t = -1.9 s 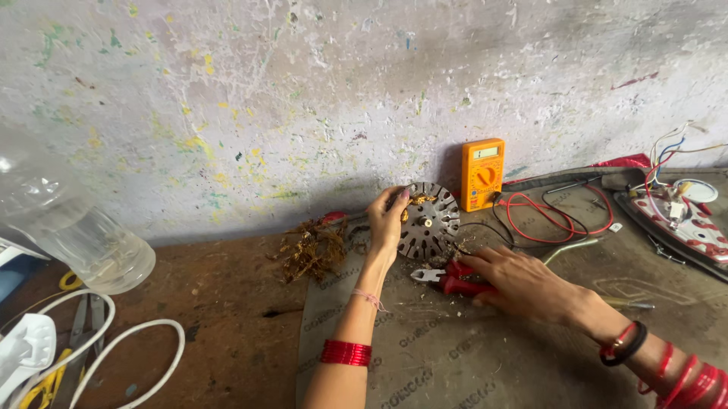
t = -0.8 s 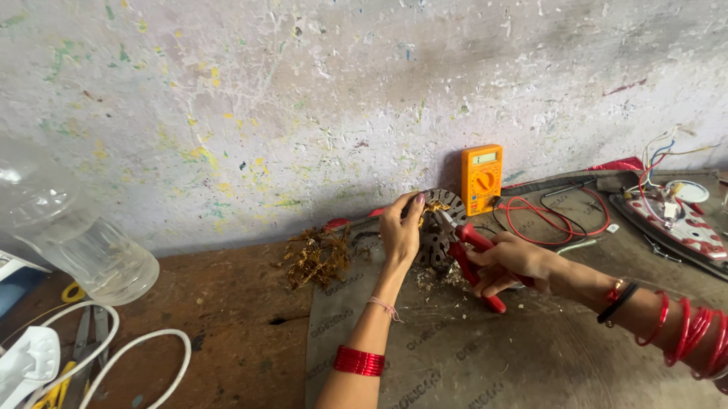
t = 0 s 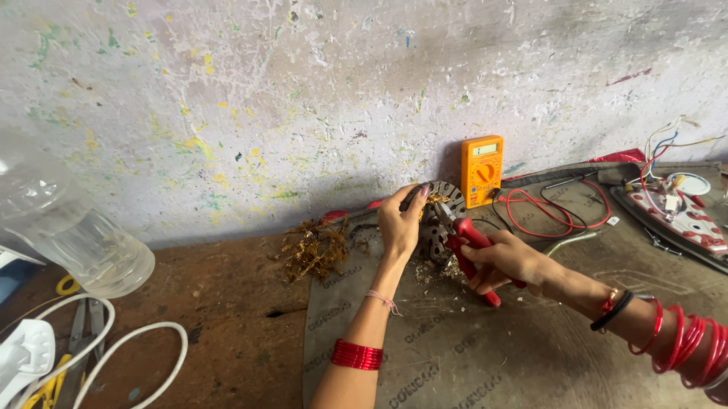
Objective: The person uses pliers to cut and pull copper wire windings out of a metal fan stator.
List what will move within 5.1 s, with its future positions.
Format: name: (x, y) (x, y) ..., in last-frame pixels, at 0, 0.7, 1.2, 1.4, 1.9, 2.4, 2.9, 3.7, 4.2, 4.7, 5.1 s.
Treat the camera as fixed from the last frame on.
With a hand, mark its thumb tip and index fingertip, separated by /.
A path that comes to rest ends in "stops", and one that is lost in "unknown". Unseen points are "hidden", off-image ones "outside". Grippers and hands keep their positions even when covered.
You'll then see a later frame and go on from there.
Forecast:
round slotted metal fan stator: (435, 223) (434, 226) (437, 228) (439, 227) (444, 234) stops
red-handled cutting pliers: (469, 244) (471, 247) (476, 250) (479, 252) (485, 258) (485, 259) (483, 258) (487, 261) stops
left hand: (425, 191)/(420, 186) (432, 198)/(428, 191) (434, 203)/(430, 190) (439, 203)/(437, 192) (446, 210)/(446, 199) stops
right hand: (467, 247)/(469, 256) (469, 249)/(472, 259) (473, 251)/(481, 262) (473, 253)/(480, 274) (480, 261)/(488, 272) (483, 284)/(478, 280) (478, 279)/(475, 281) (478, 265)/(475, 276) (476, 268)/(477, 279) (476, 270)/(479, 282) (475, 268)/(475, 272)

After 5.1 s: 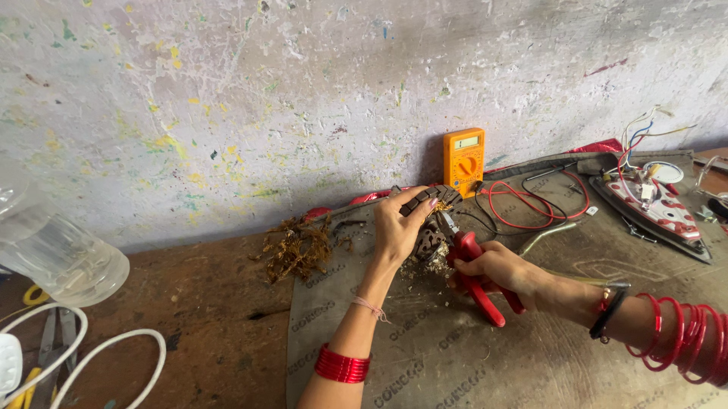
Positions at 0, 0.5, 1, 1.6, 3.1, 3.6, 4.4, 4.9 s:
round slotted metal fan stator: (429, 225) (429, 226) (430, 228) (430, 225) (424, 226) (421, 227) (412, 228) (419, 228)
red-handled cutting pliers: (470, 259) (470, 259) (472, 261) (469, 261) (472, 247) (457, 277) stops
left hand: (432, 201)/(430, 189) (433, 201)/(432, 190) (434, 205)/(434, 193) (435, 199)/(428, 191) (403, 192)/(405, 191) stops
right hand: (459, 261)/(459, 265) (460, 261)/(457, 270) (462, 261)/(460, 270) (453, 276)/(461, 280) (451, 249)/(468, 268) (444, 235)/(452, 219) (420, 209)/(413, 200) (423, 206)/(428, 184)

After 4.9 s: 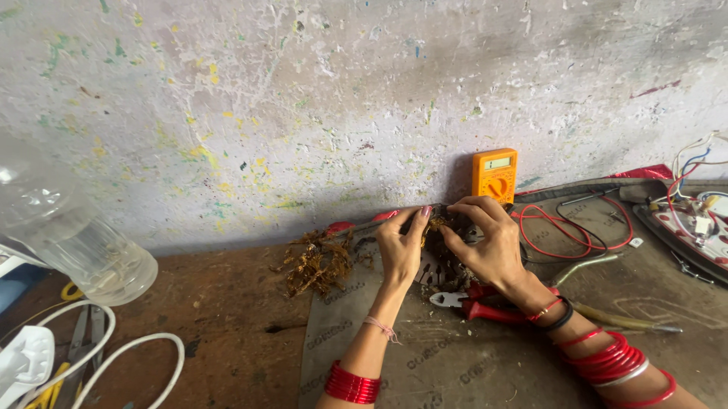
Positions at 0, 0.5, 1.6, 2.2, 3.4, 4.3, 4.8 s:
left hand: (425, 210)/(427, 209) (428, 211)/(428, 209) (428, 212)/(432, 215) (426, 213)/(433, 225) (454, 164)/(440, 164) (449, 173)/(428, 171) (432, 205)/(430, 228)
right hand: (446, 228)/(453, 206) (446, 231)/(453, 211) (439, 232)/(461, 204) (458, 207)/(446, 205) (454, 207)/(441, 210) (464, 205)/(449, 209) (468, 208)/(476, 189)

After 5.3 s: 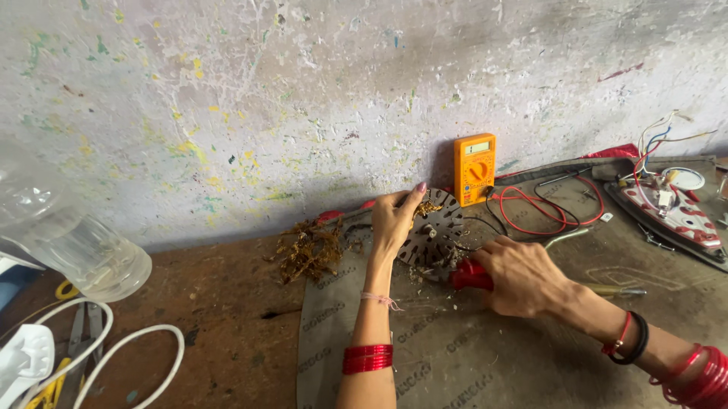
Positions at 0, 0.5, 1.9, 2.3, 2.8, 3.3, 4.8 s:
red-handled cutting pliers: (469, 275) (481, 256) (473, 264) (473, 263) (470, 261) (476, 266) (473, 255)
left hand: (423, 192)/(423, 209) (437, 194)/(438, 202) (444, 199)/(433, 198) (446, 194)/(436, 193) (445, 188)/(442, 197) (450, 196)/(441, 206) (440, 193)/(437, 198)
right hand: (492, 296)/(477, 261) (482, 264)/(488, 280) (465, 279)/(469, 271) (458, 282)/(465, 285) (460, 280)/(468, 277) (464, 276)/(467, 279) (473, 267)/(475, 280)

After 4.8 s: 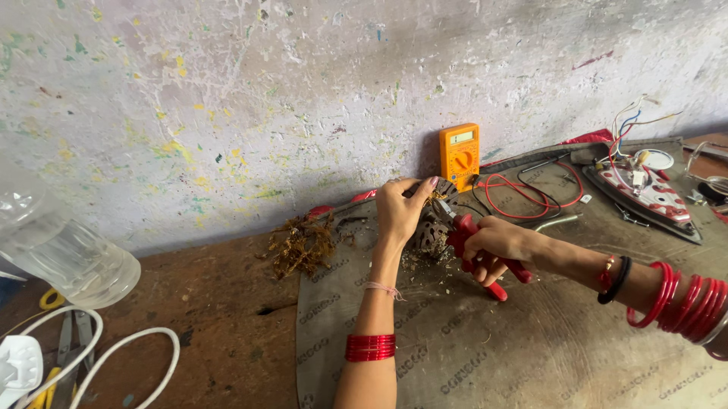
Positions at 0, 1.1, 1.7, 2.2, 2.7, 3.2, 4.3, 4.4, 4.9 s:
right hand: (469, 252)/(471, 264) (471, 252)/(467, 257) (469, 252)/(466, 258) (469, 250)/(464, 254) (473, 253)/(469, 258) (467, 251)/(463, 256) (454, 257)/(456, 263) (450, 257)/(456, 260) (454, 264)/(453, 261)

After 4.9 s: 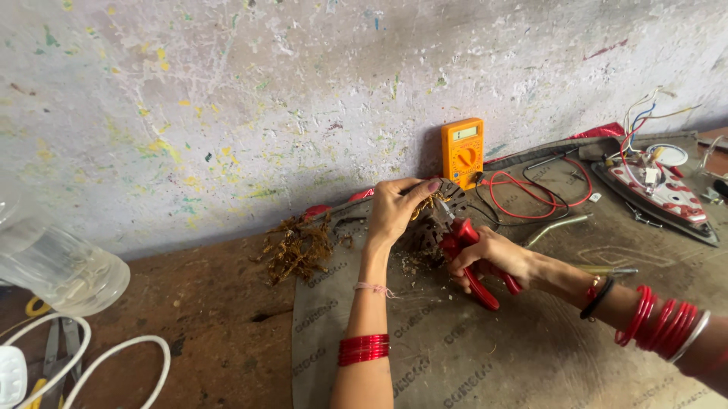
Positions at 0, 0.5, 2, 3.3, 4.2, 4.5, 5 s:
right hand: (454, 267)/(453, 263) (460, 263)/(458, 257) (462, 265)/(465, 273) (449, 271)/(455, 269) (456, 235)/(446, 253) (458, 241)/(458, 265) (445, 246)/(461, 266)

